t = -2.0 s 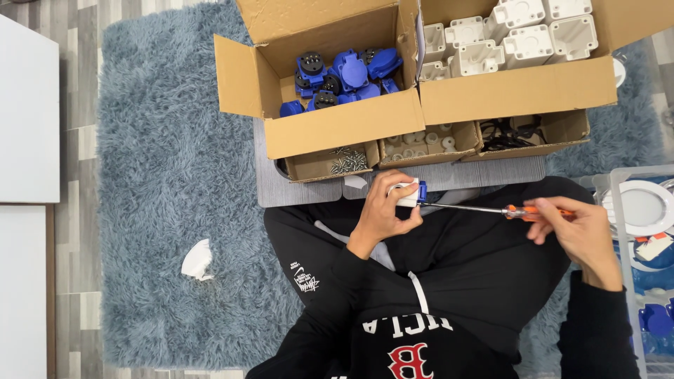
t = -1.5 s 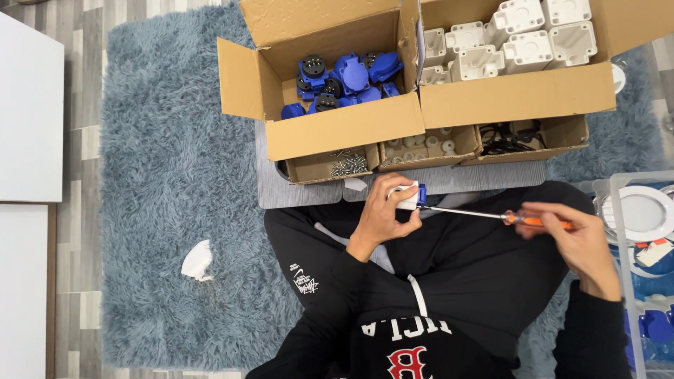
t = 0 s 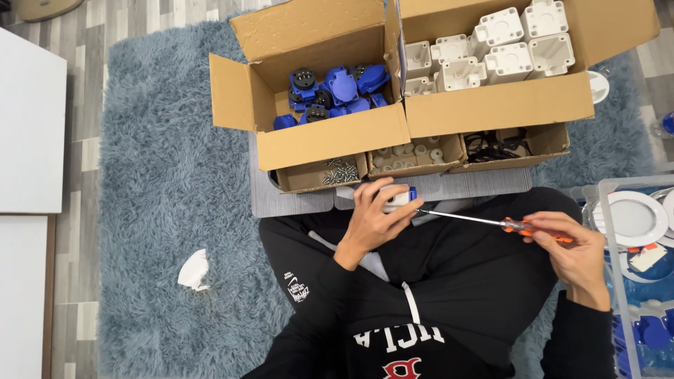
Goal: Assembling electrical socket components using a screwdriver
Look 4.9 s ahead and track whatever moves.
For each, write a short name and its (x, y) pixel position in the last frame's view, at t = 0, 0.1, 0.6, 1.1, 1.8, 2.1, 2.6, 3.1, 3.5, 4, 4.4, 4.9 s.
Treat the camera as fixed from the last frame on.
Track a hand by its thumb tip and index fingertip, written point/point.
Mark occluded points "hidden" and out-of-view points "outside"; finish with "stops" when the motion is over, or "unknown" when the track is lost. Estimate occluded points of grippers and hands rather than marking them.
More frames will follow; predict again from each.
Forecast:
orange-handled screwdriver: (505, 224) (506, 224) (512, 224) (515, 220) (512, 219) (506, 222) (505, 229) (500, 228) (495, 227) stops
blue socket with flip lid: (413, 195) (412, 196) (412, 202) (412, 202) (415, 202) (412, 204) stops
left hand: (414, 207)/(421, 201) (414, 209)/(420, 204) (355, 176)/(352, 175) (398, 221)/(383, 200) (401, 216)/(404, 187) (392, 218)/(405, 201) (385, 214)/(409, 202) (422, 228)/(411, 202) (411, 216)/(408, 202) stops
right hand: (534, 232)/(532, 224) (536, 233)/(534, 224) (541, 233)/(541, 223) (536, 236)/(543, 222) (555, 222)/(551, 219) (547, 227)/(545, 222) (546, 228)/(546, 226) (539, 219)/(530, 226) (524, 240)/(526, 226) (521, 224)/(515, 223) (525, 216)/(509, 222) (530, 216)/(512, 214)

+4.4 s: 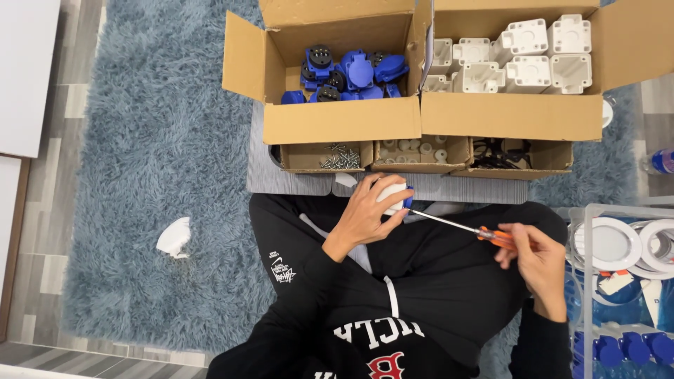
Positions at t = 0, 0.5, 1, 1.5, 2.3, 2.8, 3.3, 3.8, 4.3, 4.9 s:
orange-handled screwdriver: (480, 233) (481, 231) (485, 229) (486, 228) (484, 232) (484, 232) (484, 230) (488, 230) (498, 231) (501, 232)
right hand: (515, 225)/(498, 229) (520, 225)/(503, 221) (500, 247)/(507, 227) (511, 241)/(516, 229) (516, 226)/(502, 227) (517, 225)/(502, 223) (519, 230)/(505, 222) (513, 237)/(511, 231) (525, 237)/(526, 233) (529, 239)/(528, 233)

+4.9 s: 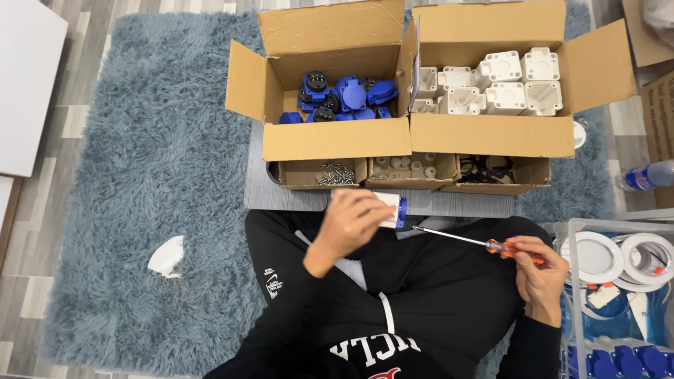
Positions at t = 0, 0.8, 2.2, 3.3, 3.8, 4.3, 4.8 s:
orange-handled screwdriver: (491, 245) (494, 246) (488, 248) (486, 244) (480, 241) stops
left hand: (390, 215)/(393, 210) (369, 206)/(354, 195) (400, 217)/(405, 217) (407, 223)/(410, 213) (403, 221)/(411, 211) stops
right hand: (517, 252)/(516, 246) (517, 258)/(519, 247) (527, 254)/(526, 250) (522, 249)/(521, 245) (506, 249)/(507, 242) (512, 235)/(499, 241) (509, 239)/(493, 235)

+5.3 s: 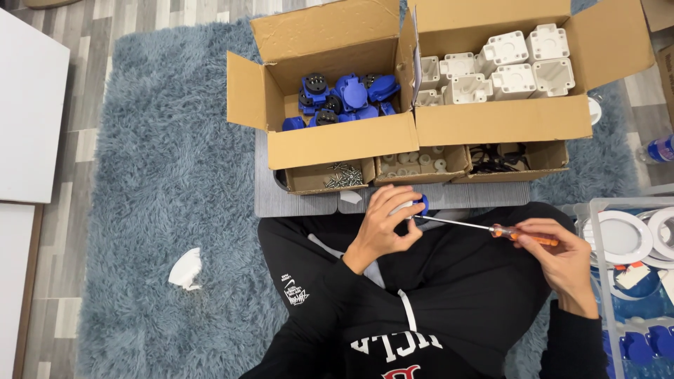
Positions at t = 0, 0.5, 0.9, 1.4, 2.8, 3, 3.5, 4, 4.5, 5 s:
orange-handled screwdriver: (494, 230) (495, 232) (495, 231) (495, 227) (499, 229) (501, 228) (507, 229) (508, 229) (514, 226) (523, 212)
left hand: (412, 218)/(423, 208) (413, 219)/(423, 209) (413, 219)/(424, 208) (413, 219)/(423, 209) (417, 218)/(426, 210) (419, 217)/(426, 210) (423, 215)/(426, 209) (424, 215)/(426, 209) (385, 195)/(381, 191) (380, 208)/(369, 202)
right hand: (521, 238)/(521, 229) (519, 234)/(516, 227) (529, 222)/(512, 223) (519, 238)/(519, 221) (522, 233)/(521, 227) (525, 235)/(526, 230) (530, 240)/(532, 234) (531, 237)/(533, 231) (539, 235)/(540, 228) (552, 230)/(552, 214)

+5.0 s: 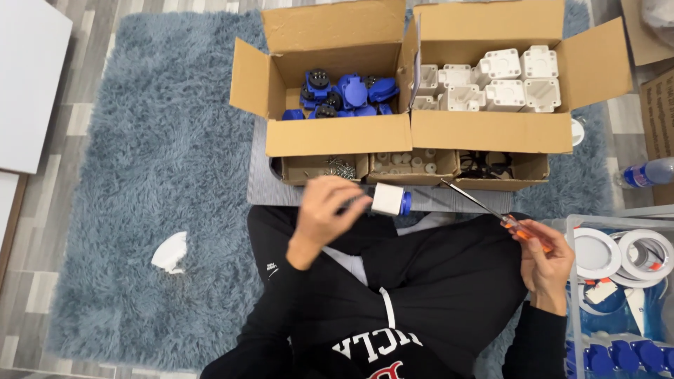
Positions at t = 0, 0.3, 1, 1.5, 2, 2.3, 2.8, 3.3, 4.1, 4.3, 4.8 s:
orange-handled screwdriver: (504, 220) (507, 220) (494, 234) (488, 239) (486, 239) (484, 235) (481, 235) stops
left hand: (370, 200)/(360, 193) (401, 220)/(386, 186) (394, 217)/(394, 189) (395, 212)/(401, 205) (403, 216)/(404, 209) (403, 218)/(405, 210) (401, 219)/(408, 208) (398, 216)/(407, 210) stops
right hand: (530, 239)/(531, 224) (542, 236)/(542, 224) (537, 244)/(535, 239) (528, 244)/(526, 240) (525, 242)/(524, 240) (523, 236)/(522, 235) (516, 231)/(507, 236) (509, 232)/(496, 225) (506, 227)/(501, 224) (504, 231)/(505, 222) (505, 230)/(502, 231)

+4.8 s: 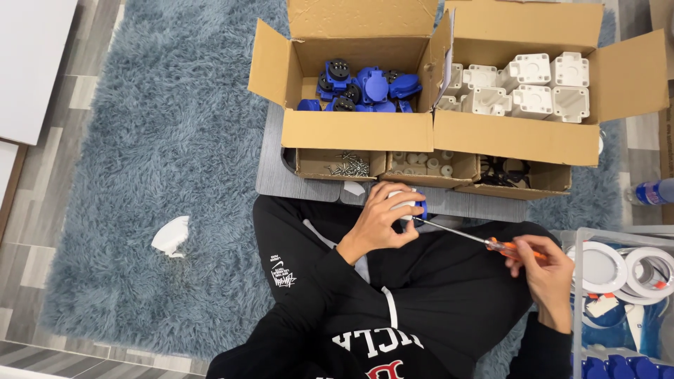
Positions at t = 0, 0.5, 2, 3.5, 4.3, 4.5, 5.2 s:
orange-handled screwdriver: (490, 243) (490, 241) (502, 247) (419, 242) (418, 244) (418, 245) (429, 248)
blue socket with flip lid: (421, 208) (421, 209) (422, 201) (424, 213) (408, 208) (405, 205) (416, 265)
left hand: (411, 219)/(420, 213) (411, 219)/(421, 214) (421, 221)/(426, 214) (407, 229)/(432, 209) (413, 226)/(425, 208) (412, 224)/(421, 204) (427, 288)/(422, 266)
right hand: (520, 241)/(516, 242) (515, 250)/(516, 238) (525, 260)/(529, 254) (422, 253)/(421, 244) (418, 260)/(419, 247) (419, 260)/(419, 247) (438, 257)/(435, 247)

